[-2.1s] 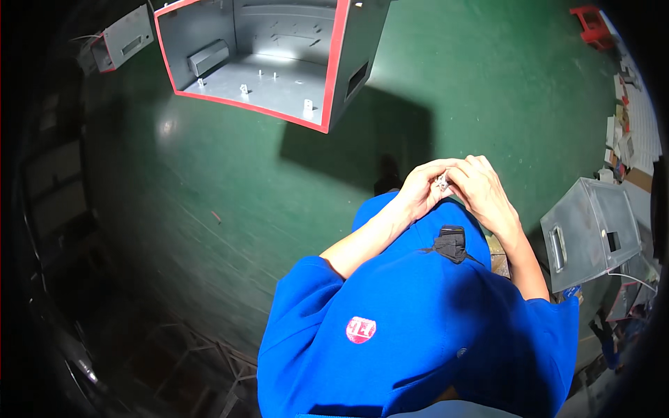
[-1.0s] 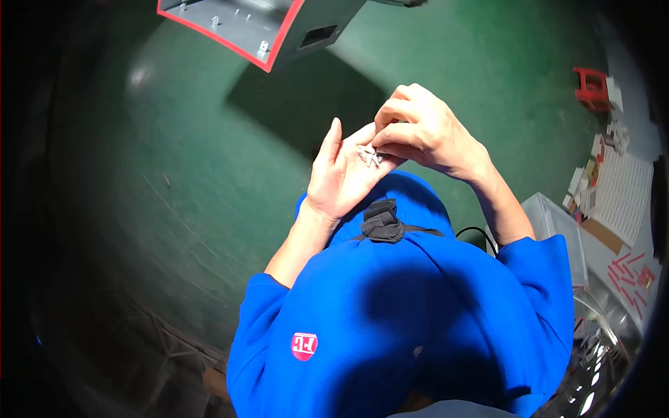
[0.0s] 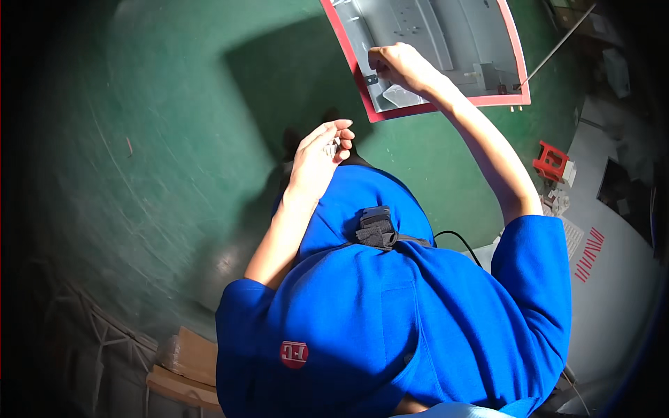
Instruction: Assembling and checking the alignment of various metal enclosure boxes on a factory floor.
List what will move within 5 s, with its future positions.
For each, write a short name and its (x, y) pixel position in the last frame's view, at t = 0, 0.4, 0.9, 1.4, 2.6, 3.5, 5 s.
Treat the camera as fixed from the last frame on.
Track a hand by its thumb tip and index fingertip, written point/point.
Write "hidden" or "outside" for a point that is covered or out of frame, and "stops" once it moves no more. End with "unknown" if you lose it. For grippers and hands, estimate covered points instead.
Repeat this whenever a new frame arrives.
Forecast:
handful of small white plugs: (332, 146) (330, 144) (330, 145) (355, 144) (455, 234) hidden hidden
left hand: (331, 126)/(345, 122) (326, 127)/(337, 119) (324, 132)/(333, 121) (348, 128)/(363, 110) (469, 231)/(463, 235) (493, 236)/(485, 239) (502, 255)/(493, 260)
right hand: (380, 68)/(377, 63) (380, 68)/(375, 64) (377, 57)/(381, 55) (390, 107)/(376, 90) (500, 304)/(498, 306) (500, 297)/(497, 299) (507, 269)/(507, 270)

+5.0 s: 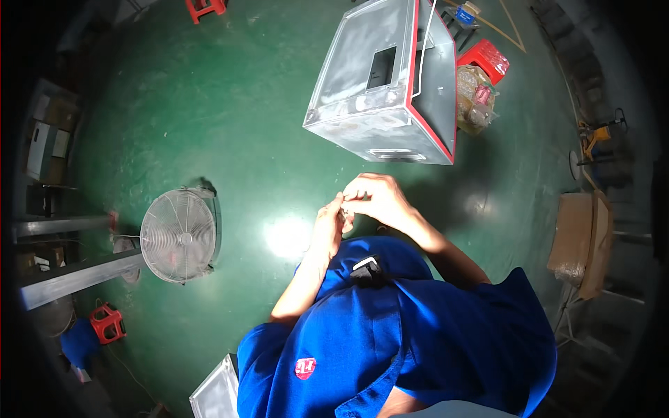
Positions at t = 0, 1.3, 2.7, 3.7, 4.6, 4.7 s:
grey metal enclosure with red rim: (385, 89) (381, 86) (406, 94) (377, 109) (341, 127) (341, 127)
left hand: (338, 194)/(353, 199) (401, 131)/(395, 126) (388, 132)/(384, 135) (466, 118)/(465, 125) (496, 110)/(503, 115) (495, 109)/(503, 114)
right hand: (351, 197)/(353, 190) (419, 145)/(425, 123) (449, 146)/(449, 123) (496, 111)/(495, 110) (483, 74)/(482, 72) (483, 73)/(482, 72)

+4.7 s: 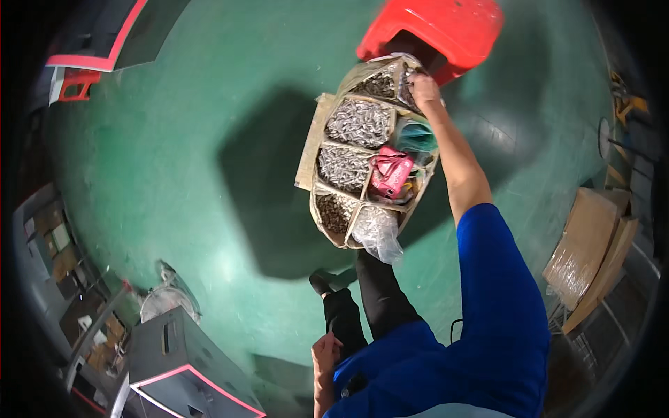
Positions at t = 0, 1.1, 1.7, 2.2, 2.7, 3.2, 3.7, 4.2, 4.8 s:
grey metal enclosure with red rim: (188, 371) (188, 371) (215, 383) (219, 384) (219, 387) (213, 393) (198, 391) stops
handful of small white plugs: hidden hidden hidden hidden hidden hidden hidden (226, 404) (180, 399)
left hand: (330, 332)/(340, 345) (262, 385)/(276, 388) (246, 398)/(253, 394) (251, 397)/(253, 391) (253, 398)/(256, 393) (252, 400)/(258, 396) (258, 393)/(257, 389) (207, 401)/(208, 393) (166, 390)/(161, 388)
right hand: (412, 87)/(410, 81) (303, 241)/(303, 242) outside/(233, 416) (222, 367)/(221, 365) (223, 362)/(224, 360) (228, 361)/(226, 357) (218, 403)/(216, 397) (217, 417)/(211, 415) (178, 401)/(173, 400)

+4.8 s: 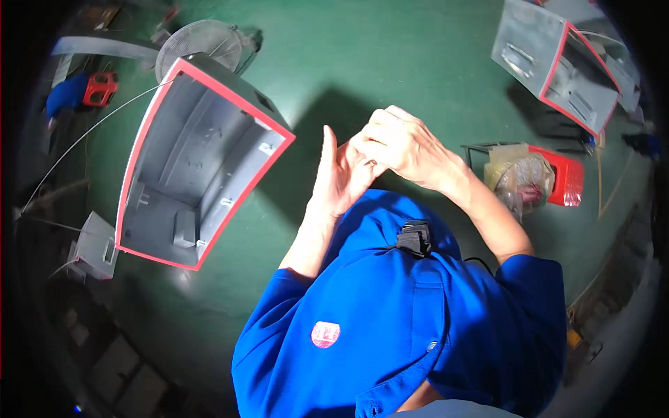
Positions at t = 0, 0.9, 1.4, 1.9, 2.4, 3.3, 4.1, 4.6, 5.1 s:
grey metal enclosure with red rim: (199, 162) (198, 140) (208, 156) (216, 138) (246, 127) stops
left hand: (323, 128)/(382, 128) (232, 120)/(238, 107) (233, 132)/(235, 125) (228, 139)/(231, 131) (311, 76)/(303, 69) (549, 160)/(550, 161) (580, 187)/(580, 187) (585, 185)/(585, 186) (602, 185)/(602, 186)
right hand: (376, 161)/(374, 153) (201, 66)/(201, 64) (198, 87)/(199, 83) (187, 93)/(202, 92) (343, 63)/(352, 74) (542, 188)/(540, 192) (568, 201)/(566, 201) (591, 183)/(592, 182) (610, 159)/(609, 156)

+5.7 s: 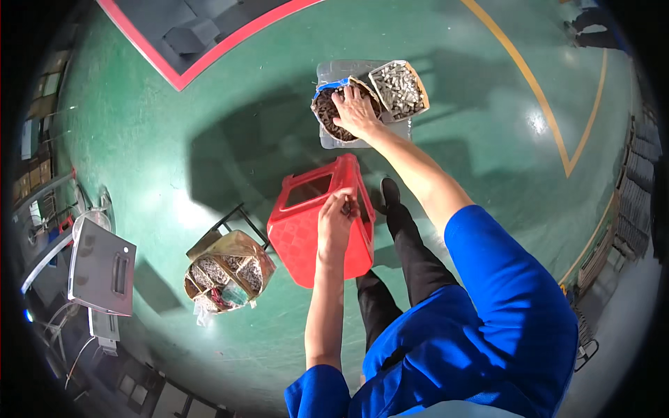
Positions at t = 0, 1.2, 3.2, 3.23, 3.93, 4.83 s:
handful of small white plugs: hidden hidden outside outside outside (174, 409)
left hand: (338, 197)/(346, 192) (329, 117)/(333, 117) outside outside outside (173, 407)/(167, 407)
right hand: (335, 120)/(338, 96) (387, 99)/(390, 78) outside outside outside (164, 413)/(162, 413)

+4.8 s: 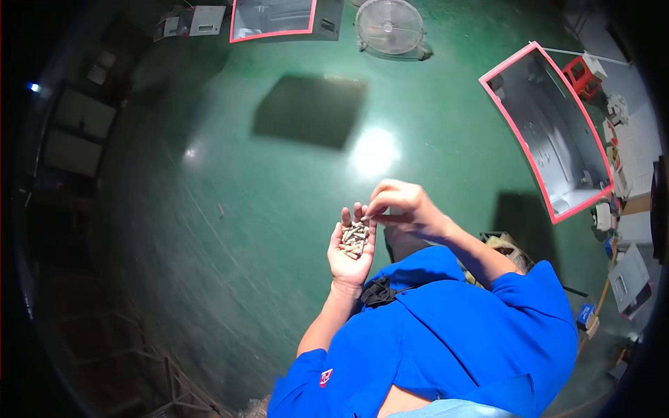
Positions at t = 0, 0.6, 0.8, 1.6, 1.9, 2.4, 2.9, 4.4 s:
handful of small white plugs: (354, 238) (253, 147) (214, 140) (163, 84) (158, 82) (178, 34) (197, 10) outside
small white plug: (365, 218) (273, 100) (230, 93) (172, 69) (180, 49) (191, 27) outside hidden
left hand: (339, 227)/(345, 211) (240, 144)/(238, 130) (204, 139)/(203, 129) (159, 83)/(157, 78) (154, 81)/(154, 76) (177, 31)/(179, 29) (196, 9)/(198, 6) outside
right hand: (377, 223)/(375, 216) (279, 95)/(281, 95) (232, 89)/(236, 91) (171, 68)/(175, 68) (171, 62)/(175, 62) (192, 25)/(193, 26) outside outside

